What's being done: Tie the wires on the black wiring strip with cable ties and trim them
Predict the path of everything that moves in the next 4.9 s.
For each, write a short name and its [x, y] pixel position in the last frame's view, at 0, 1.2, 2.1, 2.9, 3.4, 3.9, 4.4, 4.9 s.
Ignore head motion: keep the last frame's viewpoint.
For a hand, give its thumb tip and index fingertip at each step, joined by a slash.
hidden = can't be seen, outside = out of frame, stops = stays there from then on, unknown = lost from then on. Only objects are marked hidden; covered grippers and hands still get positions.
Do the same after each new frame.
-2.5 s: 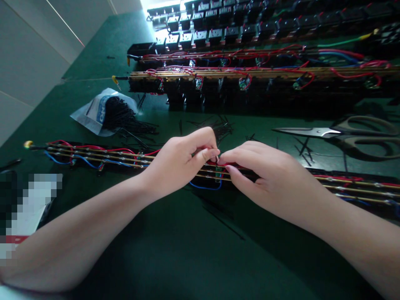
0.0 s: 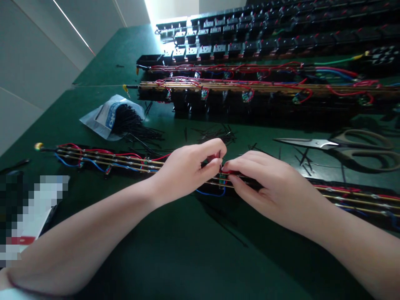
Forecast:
black cable tie: [221, 167] [222, 184] [232, 172] [232, 172] [238, 168] [243, 164] [235, 171] [232, 171]
left hand: [216, 160]/[219, 162] [235, 219]/[229, 221] [231, 170]/[226, 170] [226, 175]/[226, 169] [228, 177]/[230, 173] [223, 172]/[229, 172] [209, 173]/[234, 170] [213, 188]/[220, 183]
right hand: [233, 174]/[221, 175] [232, 176]/[222, 175] [234, 173]/[230, 172] [236, 172]/[232, 173] [242, 161]/[244, 164] [249, 151]/[251, 154] [241, 162]/[240, 165] [237, 167]/[235, 171]

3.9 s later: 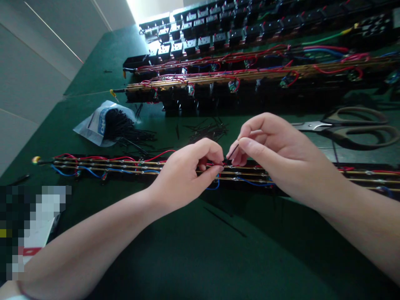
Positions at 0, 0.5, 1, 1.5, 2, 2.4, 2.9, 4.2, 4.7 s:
black cable tie: [231, 154] [225, 163] [223, 163] [219, 175] [217, 181] [221, 172] stops
left hand: [214, 165]/[220, 164] [201, 167]/[223, 161] [207, 182]/[212, 176] [209, 175]/[216, 175] [206, 174]/[221, 193] [211, 175]/[210, 189] [218, 182]/[220, 188] [227, 179]/[219, 178] [226, 179]/[218, 178]
right hand: [234, 141]/[238, 143] [229, 153]/[229, 156] [226, 158]/[225, 162] [229, 162]/[225, 167] [226, 164]/[225, 170] [228, 163]/[225, 170] [226, 163]/[225, 169] [224, 167]/[222, 172] [224, 170]/[220, 173]

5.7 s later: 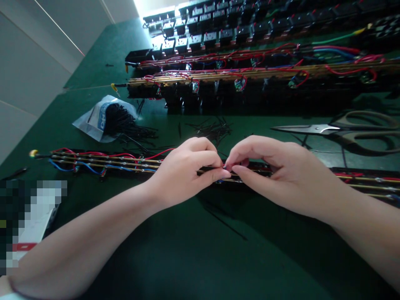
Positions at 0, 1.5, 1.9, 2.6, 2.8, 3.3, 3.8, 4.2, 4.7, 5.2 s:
left hand: [229, 170]/[216, 173] [214, 170]/[222, 175] [204, 175]/[213, 173] [203, 179]/[220, 186] [203, 183]/[220, 195] [220, 181]/[222, 188] [229, 181]/[221, 181] [227, 184]/[219, 181] [226, 180]/[218, 181] [227, 179]/[219, 181]
right hand: [234, 166]/[229, 169] [237, 163]/[230, 170] [226, 171]/[215, 171] [228, 170]/[224, 171] [235, 164]/[231, 168] [233, 164]/[229, 167] [230, 168]/[226, 171] [231, 167]/[229, 173] [230, 172]/[226, 175] [231, 170]/[226, 173]

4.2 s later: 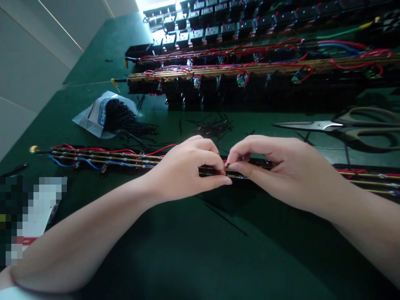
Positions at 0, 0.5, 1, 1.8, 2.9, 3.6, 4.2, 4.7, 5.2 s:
left hand: [229, 179]/[221, 177] [228, 176]/[220, 176] [228, 175]/[220, 177] [234, 172]/[221, 173] [226, 163]/[225, 165] [225, 168]/[218, 174] [223, 170]/[215, 180] [225, 165]/[225, 170] [224, 166]/[226, 170]
right hand: [233, 162]/[231, 168] [232, 167]/[228, 171] [233, 165]/[228, 168] [234, 164]/[229, 164] [236, 161]/[233, 166] [233, 163]/[233, 168] [237, 161]/[240, 169] [237, 161]/[237, 168] [231, 162]/[230, 171]

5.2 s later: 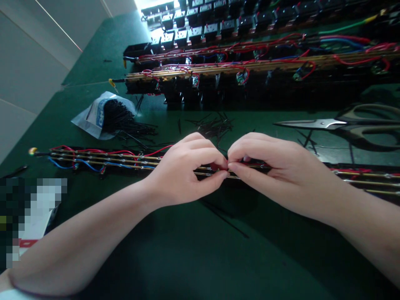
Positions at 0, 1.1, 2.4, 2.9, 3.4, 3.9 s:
black cable tie: [227, 167] [231, 165] [220, 182] [219, 186] stops
left hand: [224, 167]/[225, 172] [218, 176]/[220, 182] [216, 192]/[220, 191] [216, 193]/[220, 196] [218, 201]/[218, 202] [220, 198]/[218, 200]
right hand: [230, 163]/[229, 172] [239, 152]/[240, 163] [225, 177]/[223, 176] [224, 174]/[223, 176] stops

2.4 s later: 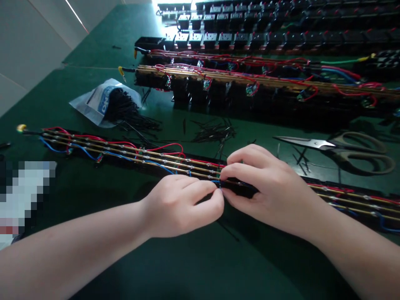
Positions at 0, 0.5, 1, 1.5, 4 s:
black cable tie: [221, 185] [219, 189] [218, 189] [219, 189] [219, 198]
left hand: [216, 195]/[220, 194] [216, 195]/[219, 199] [217, 203]/[216, 204] [218, 201]/[216, 202] [220, 215]/[213, 220]
right hand: [225, 181]/[224, 180] [225, 178]/[223, 180] [227, 175]/[224, 179] [226, 177]/[223, 180] [364, 156]/[357, 145]

